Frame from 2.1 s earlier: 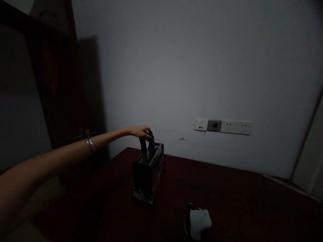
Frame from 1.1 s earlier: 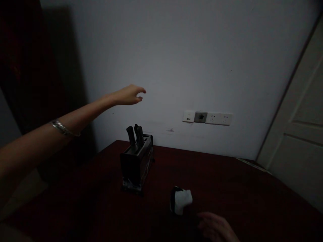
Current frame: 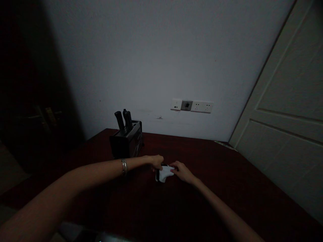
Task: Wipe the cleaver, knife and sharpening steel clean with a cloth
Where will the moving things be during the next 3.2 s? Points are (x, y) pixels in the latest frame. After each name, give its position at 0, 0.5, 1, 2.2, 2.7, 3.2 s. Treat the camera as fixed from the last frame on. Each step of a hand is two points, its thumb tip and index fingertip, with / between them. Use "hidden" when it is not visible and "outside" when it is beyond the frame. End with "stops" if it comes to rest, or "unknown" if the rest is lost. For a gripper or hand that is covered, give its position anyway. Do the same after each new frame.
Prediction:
black and white cloth: (165, 173) (170, 170) (184, 163) (245, 213) hidden hidden
left hand: (160, 171)/(158, 171) (170, 158)/(173, 158) (178, 144)/(179, 142) (238, 232)/(242, 215) (145, 144)/(155, 136) unknown
right hand: (172, 171)/(169, 167) (171, 170)/(172, 150) (195, 175)/(194, 175) (260, 224)/(248, 202) (176, 154)/(175, 140) (135, 132)/(137, 130)

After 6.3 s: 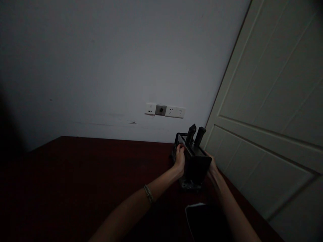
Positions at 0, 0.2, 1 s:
black knife block with knives: (192, 162) (192, 163) (189, 169)
right hand: (203, 150)/(198, 148) (210, 153)/(205, 149) (142, 181)/(140, 170)

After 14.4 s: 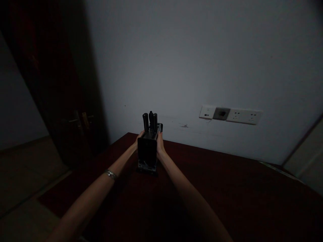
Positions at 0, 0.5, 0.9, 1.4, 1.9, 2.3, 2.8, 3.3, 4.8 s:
black and white cloth: hidden hidden hidden hidden outside outside outside (170, 200) (122, 191)

